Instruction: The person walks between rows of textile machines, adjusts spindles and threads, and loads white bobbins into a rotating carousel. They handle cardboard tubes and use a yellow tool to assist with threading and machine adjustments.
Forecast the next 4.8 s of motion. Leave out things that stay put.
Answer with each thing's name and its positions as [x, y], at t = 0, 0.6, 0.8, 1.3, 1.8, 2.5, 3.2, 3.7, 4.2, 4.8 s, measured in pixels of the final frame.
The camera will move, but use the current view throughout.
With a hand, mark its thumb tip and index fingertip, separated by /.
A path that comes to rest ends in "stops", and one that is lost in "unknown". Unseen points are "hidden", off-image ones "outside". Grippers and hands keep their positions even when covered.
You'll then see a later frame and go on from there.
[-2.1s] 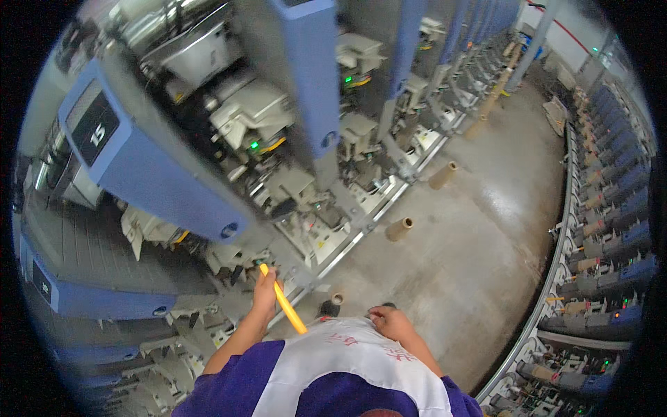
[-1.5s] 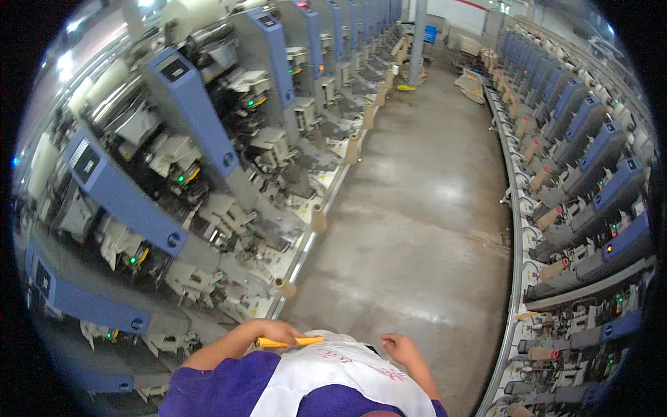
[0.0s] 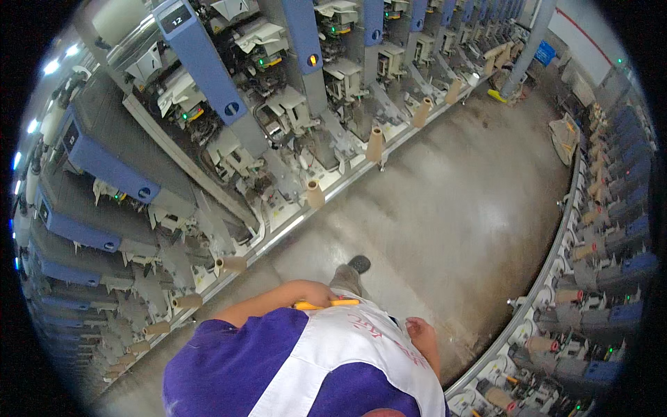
yellow plastic tube tool: [325, 303] [359, 230] [359, 230] [359, 230] [359, 230] [359, 230] [359, 230] hidden hidden hidden
red-tipped cardboard cone: hidden hidden hidden hidden outside outside outside outside outside [514, 397]
left hand: [329, 309]/[338, 305] [337, 109]/[334, 112] [311, 68]/[305, 75] [298, 73]/[294, 75] [410, 225]/[409, 222] [468, 311]/[466, 309] [519, 407]/[519, 408] outside outside [522, 404]/[517, 406]
right hand: [409, 325]/[410, 321] [407, 274]/[409, 271] [407, 272]/[408, 270] [405, 272]/[406, 272] [419, 324]/[422, 319] outside outside outside outside outside

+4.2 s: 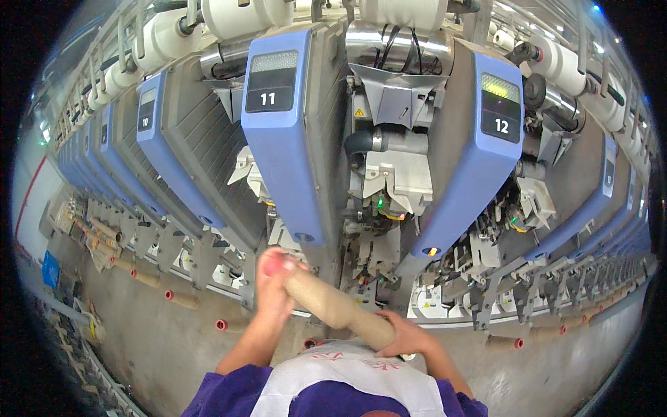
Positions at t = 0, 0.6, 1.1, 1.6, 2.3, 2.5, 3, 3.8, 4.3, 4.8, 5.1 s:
red-tipped cardboard cone: [311, 292] [307, 347] [307, 337] [307, 305] [348, 289] [339, 295] [357, 259] outside [370, 13] [422, 15] [418, 15]
red-tipped cardboard cone: [370, 327] [418, 354] [410, 352] stops
large white yarn package: [401, 13] [401, 13] [401, 13] [401, 13] [401, 13] [401, 13] [401, 13] [401, 13] outside hidden hidden
black-handled cradle lever: hidden hidden hidden hidden hidden hidden hidden outside outside [501, 19] [498, 18]
left hand: [289, 263]/[285, 254] [309, 326]/[316, 329] [308, 342]/[326, 321] [312, 326]/[316, 287] [353, 284]/[359, 273] [343, 289]/[349, 275] [368, 276]/[351, 238] outside [406, 11]/outside [432, 29]/[433, 2] [434, 27]/[429, 5]
right hand: [381, 357]/[381, 317] [401, 363]/[415, 350] [407, 302]/[407, 292] [363, 257]/[362, 258] [369, 277]/[373, 279] [377, 266]/[386, 271] [389, 287]/[394, 281] outside outside [523, 35]/[525, 39] [522, 34]/[524, 37]

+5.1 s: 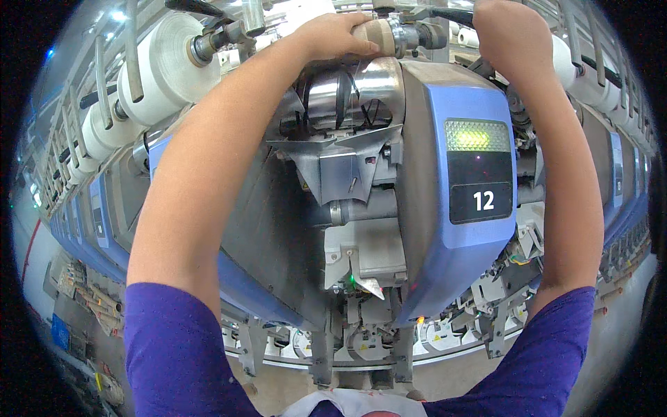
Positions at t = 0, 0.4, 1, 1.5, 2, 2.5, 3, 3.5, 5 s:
red-tipped cardboard cone: [354, 40] [349, 41] [329, 47] [330, 47] [330, 47] [330, 47] [330, 47] hidden hidden
black-handled cradle lever: [456, 16] [439, 13] [432, 11] [441, 15] [468, 23] [468, 23] hidden hidden hidden
left hand: [377, 51]/[368, 22] [370, 43]/[363, 26] [356, 93]/[335, 51] [339, 187]/[333, 126] [310, 395]/[309, 378] [309, 406]/[307, 390] [306, 415]/[307, 405] outside outside
right hand: [494, 30]/[497, 33] [470, 22]/[471, 25] [464, 22]/[466, 25] [468, 21]/[467, 20] [446, 307]/[450, 307] [423, 313]/[423, 318] [363, 370]/[370, 368] [325, 403]/[327, 401] [136, 378]/[138, 379]

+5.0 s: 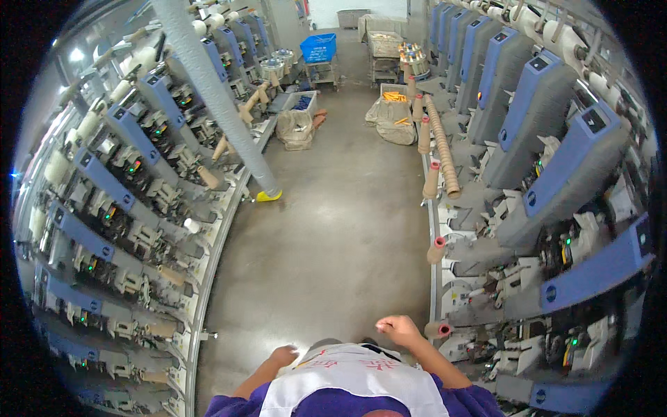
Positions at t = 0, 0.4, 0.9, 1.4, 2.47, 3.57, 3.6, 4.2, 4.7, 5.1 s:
large white yarn package: hidden hidden [549, 32] [549, 32] [540, 28] [536, 27] [535, 27] [524, 24] hidden hidden
left hand: [298, 357]/[296, 353] [285, 306]/[282, 308] [321, 166]/[320, 167] [335, 150]/[333, 152] [530, 40]/[529, 27] [533, 17]/[532, 17] [531, 16]/[531, 16] [492, 65]/[494, 66] [420, 110]/[420, 112] [416, 105]/[416, 109]
right hand: [380, 328]/[378, 327] [371, 244]/[371, 245] [409, 162]/[409, 165] [414, 130]/[415, 133] [447, 145]/[446, 147] [442, 145]/[441, 147] [441, 145]/[441, 147] [443, 128]/[442, 132] [463, 123]/[464, 128] [479, 117]/[482, 122]

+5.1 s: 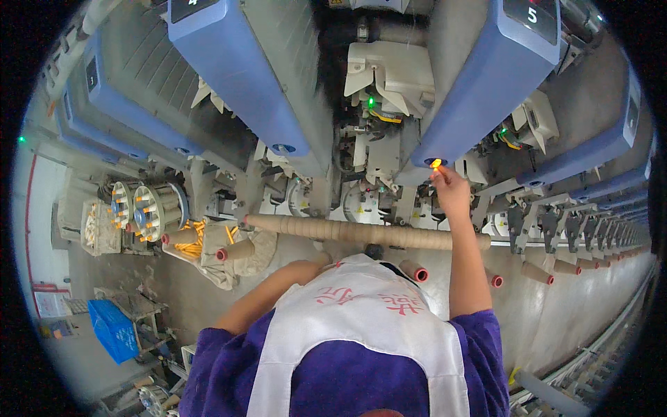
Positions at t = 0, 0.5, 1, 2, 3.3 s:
yellow plastic tube tool: hidden [376, 235] [403, 196] [398, 200] [286, 389]
left hand: [322, 274]/[320, 272] [340, 240]/[344, 233] [332, 269]/[329, 251] [314, 294]/[311, 276] [281, 396]/[278, 396]
right hand: [436, 175]/[437, 172] [400, 228]/[384, 231] [402, 197]/[403, 193] [395, 201]/[398, 196] [315, 323]/[312, 321]

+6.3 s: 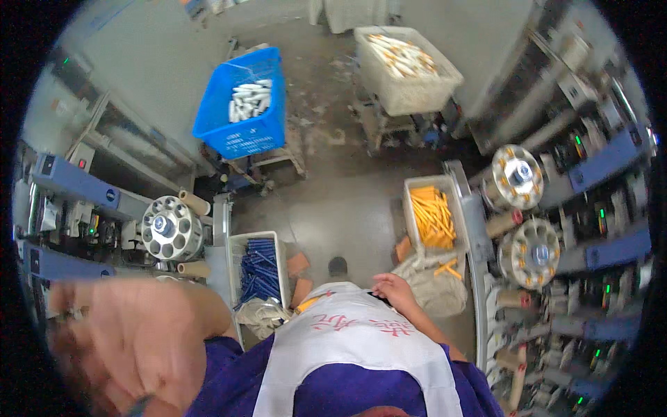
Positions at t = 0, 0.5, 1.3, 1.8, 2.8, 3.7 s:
pair of white yarn bobbins: hidden hidden [237, 75] [254, 102] [277, 85] [274, 77]
white yarn bobbin: hidden hidden [228, 142] [228, 142] [228, 142] [214, 89]
right hand: [377, 283]/[373, 278] [356, 176]/[352, 175] [306, 109]/[304, 111] [297, 116]/[297, 116] [269, 83]/[276, 89] [273, 71]/[269, 82]

